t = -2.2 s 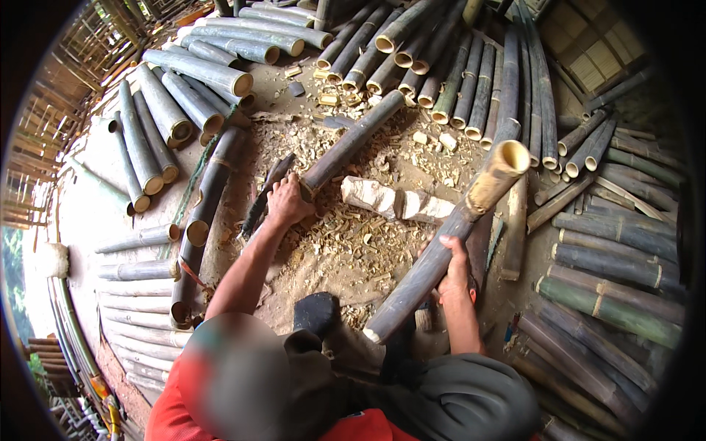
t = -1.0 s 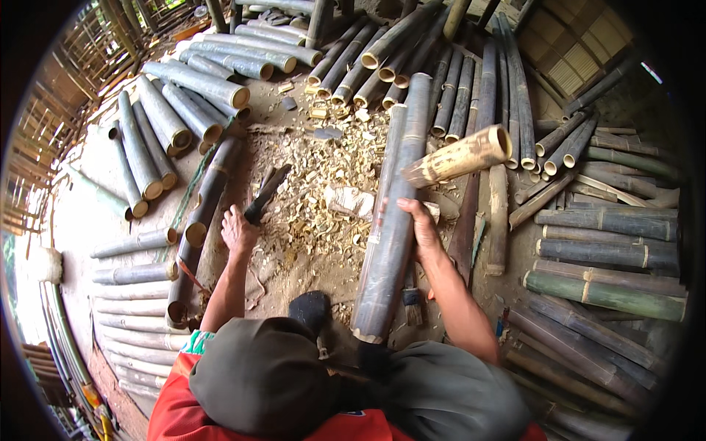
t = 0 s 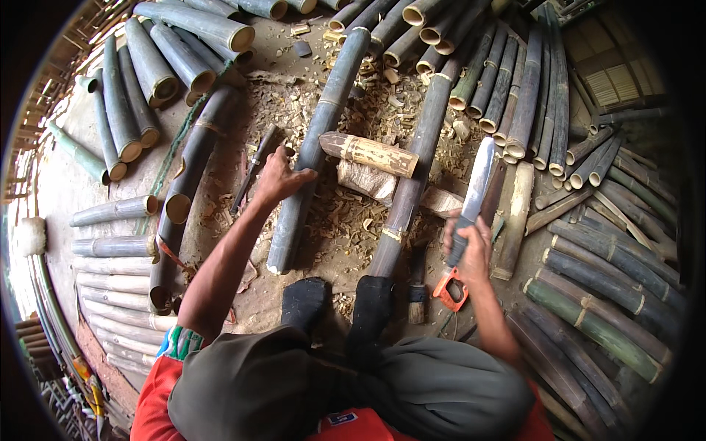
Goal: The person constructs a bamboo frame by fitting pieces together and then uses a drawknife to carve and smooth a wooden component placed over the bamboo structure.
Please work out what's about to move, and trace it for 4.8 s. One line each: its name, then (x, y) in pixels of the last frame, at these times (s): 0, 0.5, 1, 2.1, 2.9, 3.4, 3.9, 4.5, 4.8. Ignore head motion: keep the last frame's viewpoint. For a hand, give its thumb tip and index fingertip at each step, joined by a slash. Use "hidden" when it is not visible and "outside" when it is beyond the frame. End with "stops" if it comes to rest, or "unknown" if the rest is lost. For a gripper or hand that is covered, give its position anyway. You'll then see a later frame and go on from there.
bamboo tube with pale side peg: (314, 147) (286, 137) (295, 160) (353, 178) (252, 197) (295, 162) stops
machete with dark handle: (473, 198) (427, 216) (462, 232) (445, 218) (500, 248) (325, 203) (338, 209) (355, 153) (388, 139)
left hand: (312, 176)/(287, 158) (286, 168)/(279, 150) (283, 199)/(272, 178) (311, 205)/(296, 183) (231, 220)/(210, 187) (328, 245)/(332, 239) (321, 231)/(323, 236) (313, 173)/(304, 173) (350, 150)/(333, 151)
right hand: (460, 222)/(450, 213) (449, 231)/(457, 230) (477, 240)/(482, 246) (457, 233)/(456, 234) (479, 251)/(479, 241) (407, 302)/(427, 290) (368, 238)/(394, 225) (492, 229)/(514, 228) (502, 235)/(519, 229)

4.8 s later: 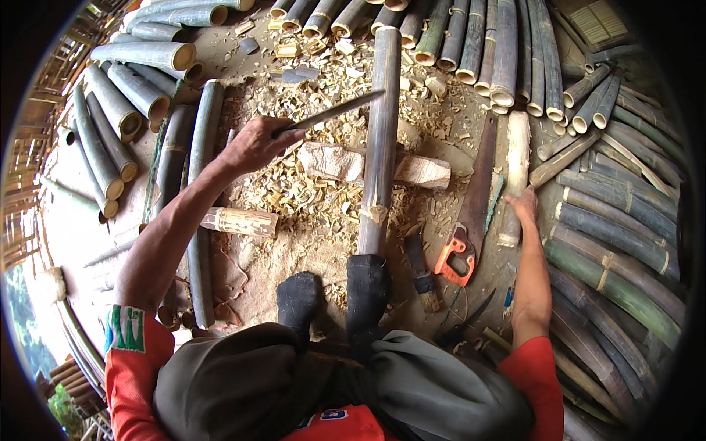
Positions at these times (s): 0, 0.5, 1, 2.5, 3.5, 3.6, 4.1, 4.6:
machete with dark handle: (328, 115) (360, 154) (364, 156) (373, 160) (349, 204) (350, 204) (352, 200) (351, 198)
pale wooden club: (516, 176) (529, 206) (489, 184) (551, 95) (475, 193) (472, 192) (439, 213) (408, 284)
left hand: (304, 135)/(292, 139) (333, 155)/(317, 154) (338, 158)/(320, 154) (341, 162)/(317, 159) (315, 211)/(310, 197) (316, 210)/(310, 198) (311, 194)/(308, 196) (305, 193)/(308, 194)
right hand: (508, 194)/(527, 184) (513, 245)/(503, 206) (485, 251)/(471, 200) (475, 150)/(492, 108) (467, 230)/(470, 211) (465, 233)/(468, 208) (460, 227)/(450, 194) (448, 243)/(433, 220)

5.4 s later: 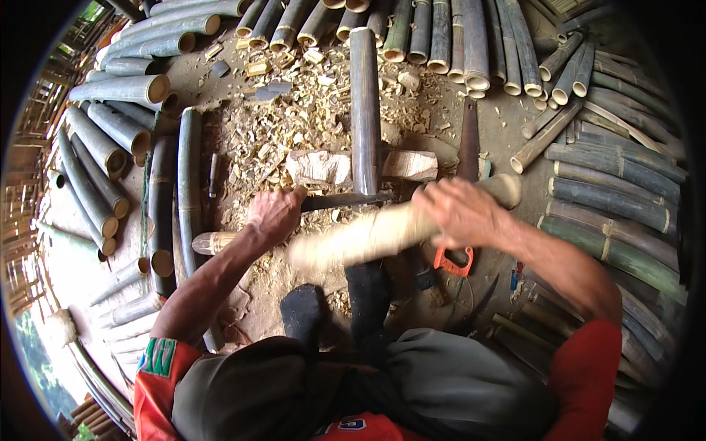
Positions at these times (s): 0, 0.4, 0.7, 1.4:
machete with dark handle: (340, 201) (347, 199) (347, 189) (347, 162)
pale wooden club: (403, 226) (403, 281) (412, 184) (449, 148)
left hand: (298, 198)/(296, 200) (298, 195)/(297, 197) (312, 201)/(312, 193) (326, 168)/(299, 169)
right hand: (437, 227)/(425, 202) (431, 232)/(417, 210) (452, 196)/(448, 157) (444, 203)/(455, 158)

